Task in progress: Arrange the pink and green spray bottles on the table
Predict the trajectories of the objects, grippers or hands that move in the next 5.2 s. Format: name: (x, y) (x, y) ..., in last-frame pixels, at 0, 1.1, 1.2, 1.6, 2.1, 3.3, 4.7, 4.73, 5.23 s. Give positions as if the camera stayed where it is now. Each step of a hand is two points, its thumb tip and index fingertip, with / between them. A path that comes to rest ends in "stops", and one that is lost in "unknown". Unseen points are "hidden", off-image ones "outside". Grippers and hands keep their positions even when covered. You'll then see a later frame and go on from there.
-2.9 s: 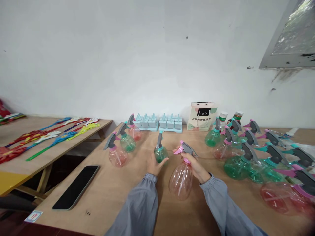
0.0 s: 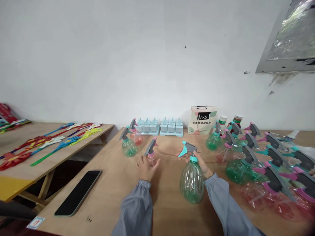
green spray bottle: (192, 178) (188, 181) (188, 180) (189, 181) (195, 157) (199, 138) (197, 137) stops
pink spray bottle: (152, 157) (154, 157) (154, 158) (154, 158) (154, 157) (155, 159) (186, 170) (186, 170) (191, 174)
green spray bottle: (128, 146) (128, 146) (128, 146) (128, 146) (128, 146) (128, 146) (128, 146) (128, 146) (141, 149)
left hand: (158, 159)/(148, 155) (159, 160)/(151, 156) (159, 160)/(151, 155) (159, 160)/(151, 155) (159, 160)/(151, 155) (159, 160)/(151, 154) (151, 156)/(141, 150) (147, 153)/(135, 148) (146, 149)/(136, 145)
right hand: (192, 150)/(182, 154) (187, 155)/(179, 155) (189, 153)/(182, 155) (192, 153)/(184, 156) (192, 147)/(193, 145) (192, 141)/(205, 139) (182, 162)/(182, 150) (182, 162)/(181, 150) (190, 157)/(182, 151)

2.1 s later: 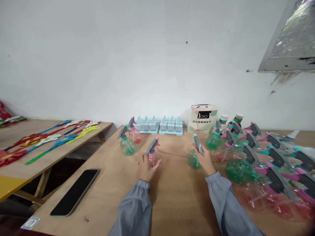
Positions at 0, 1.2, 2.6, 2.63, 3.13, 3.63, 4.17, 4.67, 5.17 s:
green spray bottle: (195, 157) (199, 138) stops
pink spray bottle: (153, 157) (154, 158) (186, 170) (186, 170) (191, 174) (191, 178) (190, 183) (189, 183) (187, 184)
green spray bottle: (127, 145) (127, 145) (127, 145) (127, 145) (139, 148) (156, 158) stops
left hand: (158, 159)/(150, 154) (158, 159)/(150, 153) (150, 155)/(140, 149) (145, 152)/(134, 147) (145, 148)/(135, 144) (160, 161)/(150, 154) stops
right hand: (192, 147)/(193, 144) (192, 141)/(205, 138) (181, 162)/(182, 149) (181, 162)/(181, 150) (190, 156)/(182, 150) (189, 151)/(186, 157) (188, 153)/(181, 159) (189, 154)/(184, 160) (188, 154)/(184, 161)

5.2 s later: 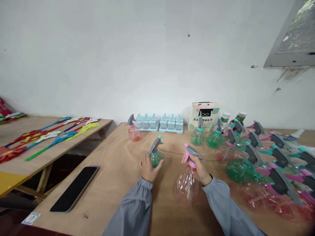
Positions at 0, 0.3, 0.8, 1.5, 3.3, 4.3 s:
pink spray bottle: (187, 184) (198, 164) (208, 156) (205, 149) stops
green spray bottle: (156, 157) (156, 157) (156, 157) (158, 159) (194, 190) (183, 185)
pink spray bottle: (134, 132) (134, 132) (134, 132) (134, 132) (151, 158) (150, 158)
right hand: (188, 153)/(184, 160) (197, 144)/(196, 146) (203, 150)/(207, 148) (199, 152)/(217, 146) (189, 163)/(177, 159) (185, 162)/(178, 158)

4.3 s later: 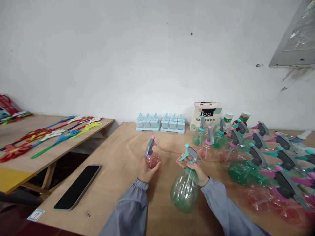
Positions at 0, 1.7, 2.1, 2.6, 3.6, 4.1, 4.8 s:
green spray bottle: (185, 186) (216, 174) (214, 171) stops
pink spray bottle: (152, 158) (152, 160) (154, 162) (159, 165) (175, 178) (173, 180) (168, 183)
left hand: (159, 161)/(151, 154) (159, 162)/(151, 155) (153, 162)/(153, 156) (160, 166)/(157, 158) (177, 180)/(173, 159) (174, 169)/(174, 158) (163, 164)/(162, 157)
right hand: (188, 162)/(180, 158) (218, 166)/(228, 159) (216, 176)/(223, 167) (213, 195)/(222, 188) (178, 177)/(177, 162) (193, 179)/(187, 173) (218, 172)/(230, 162)

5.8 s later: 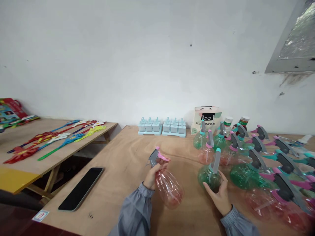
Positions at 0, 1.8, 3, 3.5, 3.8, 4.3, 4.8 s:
pink spray bottle: (207, 153) (207, 153) (207, 153) (200, 163) (200, 169) stops
green spray bottle: (210, 176) (201, 178) (180, 190) (178, 194) (178, 195) (177, 193) (177, 191)
pink spray bottle: (168, 186) (137, 135) stops
left hand: (165, 165)/(164, 160) (134, 126)/(124, 121) (180, 170)/(184, 164) (176, 169)/(178, 169) (176, 170)/(179, 167) (174, 167)/(175, 166) (178, 167)/(178, 167)
right hand: (205, 181)/(217, 170) (200, 188)/(207, 174) (199, 156)/(216, 148) (194, 168)/(205, 158) (195, 175)/(206, 163) stops

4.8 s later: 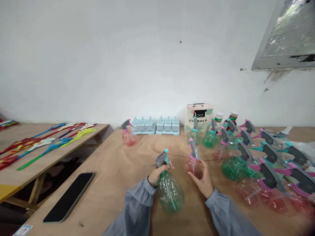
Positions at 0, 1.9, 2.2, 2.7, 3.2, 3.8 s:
green spray bottle: (193, 134) (193, 134) (193, 134) (194, 137) (192, 143) (194, 164)
pink spray bottle: (194, 166) (193, 165) (189, 170) (174, 175) (172, 175) (170, 180)
green spray bottle: (170, 189) (119, 146) stops
left hand: (171, 165)/(171, 165) (123, 144)/(109, 144) (159, 161)/(150, 146) (181, 166)/(182, 156) (174, 159)/(176, 154) (172, 162)/(173, 160)
right hand: (190, 171)/(198, 159) (190, 172)/(198, 159) (183, 175)/(192, 163) (191, 144)/(199, 138) (189, 145)/(197, 139) (191, 169)/(197, 157)

